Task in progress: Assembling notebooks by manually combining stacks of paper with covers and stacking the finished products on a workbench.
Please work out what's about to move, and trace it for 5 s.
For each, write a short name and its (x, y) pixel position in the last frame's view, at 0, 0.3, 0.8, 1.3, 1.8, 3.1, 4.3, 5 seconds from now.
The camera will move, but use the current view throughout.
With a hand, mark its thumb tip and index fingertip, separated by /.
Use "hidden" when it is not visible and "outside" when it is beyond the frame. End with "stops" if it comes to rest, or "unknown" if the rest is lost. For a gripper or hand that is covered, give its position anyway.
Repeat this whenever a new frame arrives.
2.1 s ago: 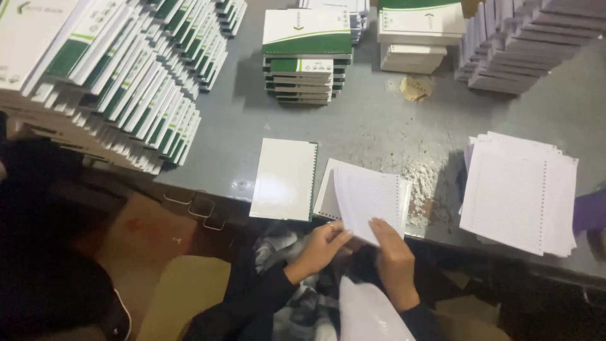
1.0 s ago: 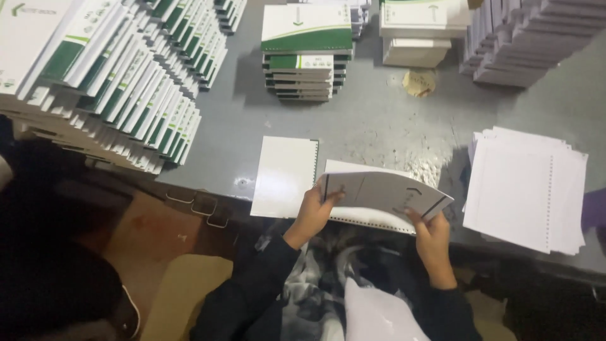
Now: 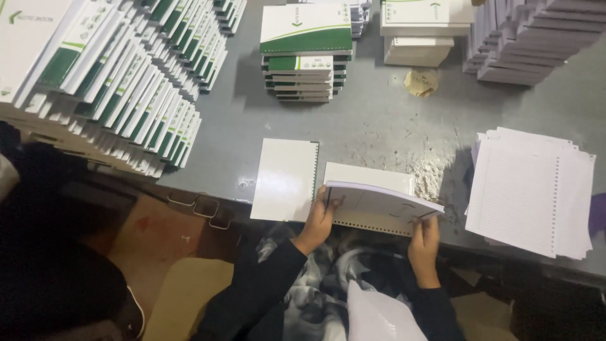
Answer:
green and white notebook front cover: (285, 180) (285, 180) (285, 180) (285, 180) (285, 180) (285, 180) (283, 173) (344, 178)
stack of punched pages with title sheet: (383, 203) (383, 203) (382, 203) (381, 193) (371, 195) stops
left hand: (339, 198)/(340, 187) (337, 196)/(338, 182) (335, 199)/(338, 184) (325, 199)/(326, 191) (324, 201)/(324, 195) (325, 203)/(321, 197) (291, 220)/(297, 186) (340, 232)/(324, 204)
right hand: (419, 221)/(422, 204) (419, 224)/(426, 204) (416, 226)/(421, 206) (418, 219)/(422, 211) (413, 220)/(418, 212) (415, 225)/(417, 218) (403, 227)/(399, 214) (362, 234)/(383, 233)

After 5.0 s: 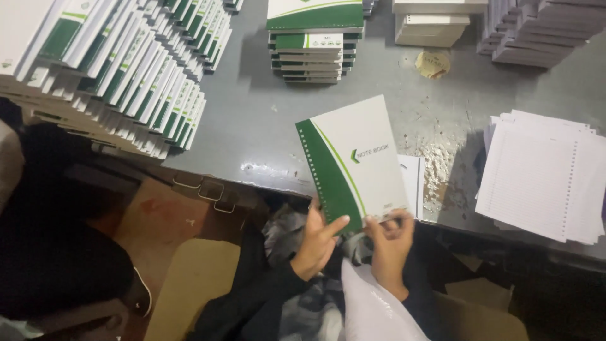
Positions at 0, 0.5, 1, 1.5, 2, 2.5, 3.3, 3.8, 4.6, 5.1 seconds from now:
green and white notebook front cover: (352, 163) (378, 179) (376, 181) (376, 181) (371, 198) (370, 211) (375, 181) (338, 195) (62, 5) (73, 11)
left hand: (347, 218)/(331, 189) (332, 187)/(326, 171) (333, 187)/(327, 171) (329, 188)/(316, 169) (322, 213)/(311, 193) (330, 213)/(330, 208) (326, 181)/(328, 173) (294, 198)/(297, 188) (14, 211)/(37, 190) (2, 208)/(22, 185)
right hand: (369, 219)/(391, 219) (423, 184)/(435, 170) (414, 188)/(426, 172) (432, 189)/(445, 177) (421, 224)/(441, 210) (410, 235)/(418, 220) (407, 197)/(410, 198) (380, 218)/(385, 186) (66, 1)/(113, 5) (52, 4)/outside

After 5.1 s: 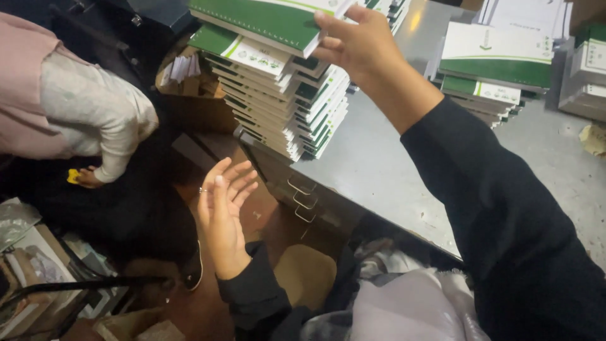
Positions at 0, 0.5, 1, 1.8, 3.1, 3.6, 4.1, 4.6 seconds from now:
green and white notebook front cover: (275, 14) (269, 3) (249, 15) stops
green and white notebook front cover: (497, 55) (497, 55) (497, 55) (508, 50) (499, 247) (503, 245) (421, 224) (400, 213)
left hand: (218, 178)/(229, 161) (250, 179)/(262, 163) (317, 172)/(328, 166) (356, 193)/(364, 184) (469, 260)/(453, 251) (460, 261)/(455, 243) (369, 215)/(389, 207) (384, 221)/(359, 200)
right hand: (320, 16)/(351, 10) (355, 0)/(349, 4) (535, 84)/(541, 63) (551, 72)/(536, 60) (538, 309)/(553, 294) (545, 307)/(595, 301) (441, 275)/(434, 256) (550, 328)/(530, 340)

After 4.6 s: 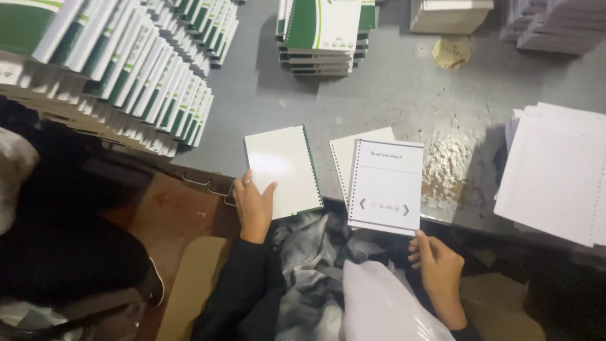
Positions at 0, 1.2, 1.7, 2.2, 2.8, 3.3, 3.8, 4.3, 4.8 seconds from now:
stack of punched pages with title sheet: (386, 187) (369, 197) (358, 203) (365, 205) (384, 165) (385, 184) (384, 187) (371, 185) (372, 176)
left hand: (273, 184)/(247, 171) (308, 174)/(358, 182) (335, 202)/(336, 185) (346, 204)/(348, 187) (366, 174)/(357, 170) (360, 189)/(355, 183) (364, 187)/(353, 175) (383, 172)/(383, 174) (392, 172)/(396, 175)
right hand: (419, 232)/(410, 247) (407, 250)/(401, 233) (373, 264)/(371, 255) (390, 217)/(391, 198) (398, 183)/(414, 170) (402, 193)/(409, 180) (398, 198)/(406, 193) (415, 182)/(396, 174) (389, 185)/(409, 163)

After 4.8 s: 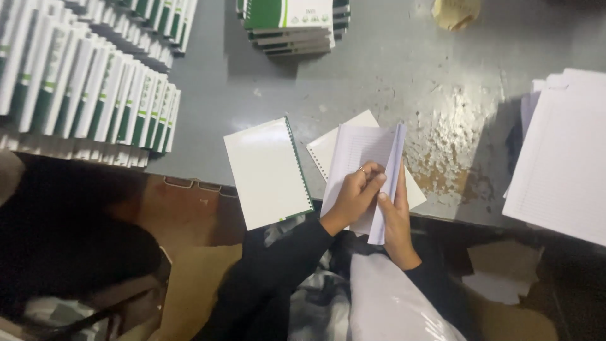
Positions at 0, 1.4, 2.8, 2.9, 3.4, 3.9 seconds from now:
left hand: (382, 172)/(387, 174) (384, 175)/(388, 171) (384, 173)/(387, 167) (386, 174)/(386, 168) (382, 170)/(383, 150) (385, 173)/(387, 169)

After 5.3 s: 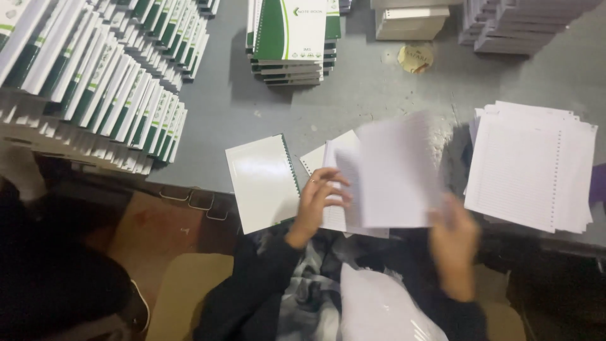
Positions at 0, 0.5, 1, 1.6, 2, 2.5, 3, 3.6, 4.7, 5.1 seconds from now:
stack of punched pages with title sheet: (345, 189) (354, 193) (363, 193) (425, 182) (420, 175) (405, 176) (378, 184) (379, 182) (379, 176) (367, 177)
white punched back cover: (317, 161) (317, 161) (317, 161) (351, 193) (350, 190) (365, 160) stops
bunch of lined punched sheets: (400, 172) (547, 171) (542, 175) stops
left hand: (331, 183)/(336, 173) (325, 226)/(326, 225) (351, 220)/(349, 218) (365, 227)/(353, 192) (362, 227)/(350, 196) (340, 191)/(318, 158) (340, 176)/(330, 159) (329, 177)/(333, 166) (323, 177)/(323, 168) (324, 183)/(320, 172)
right hand: (434, 212)/(440, 194) (573, 212)/outside (369, 229)/(362, 215) (456, 209)/(462, 198) (446, 201)/(456, 187) (433, 193)/(441, 182) (412, 197)/(412, 185) (412, 201)/(413, 182) (412, 197)/(417, 189) (406, 201)/(414, 191)

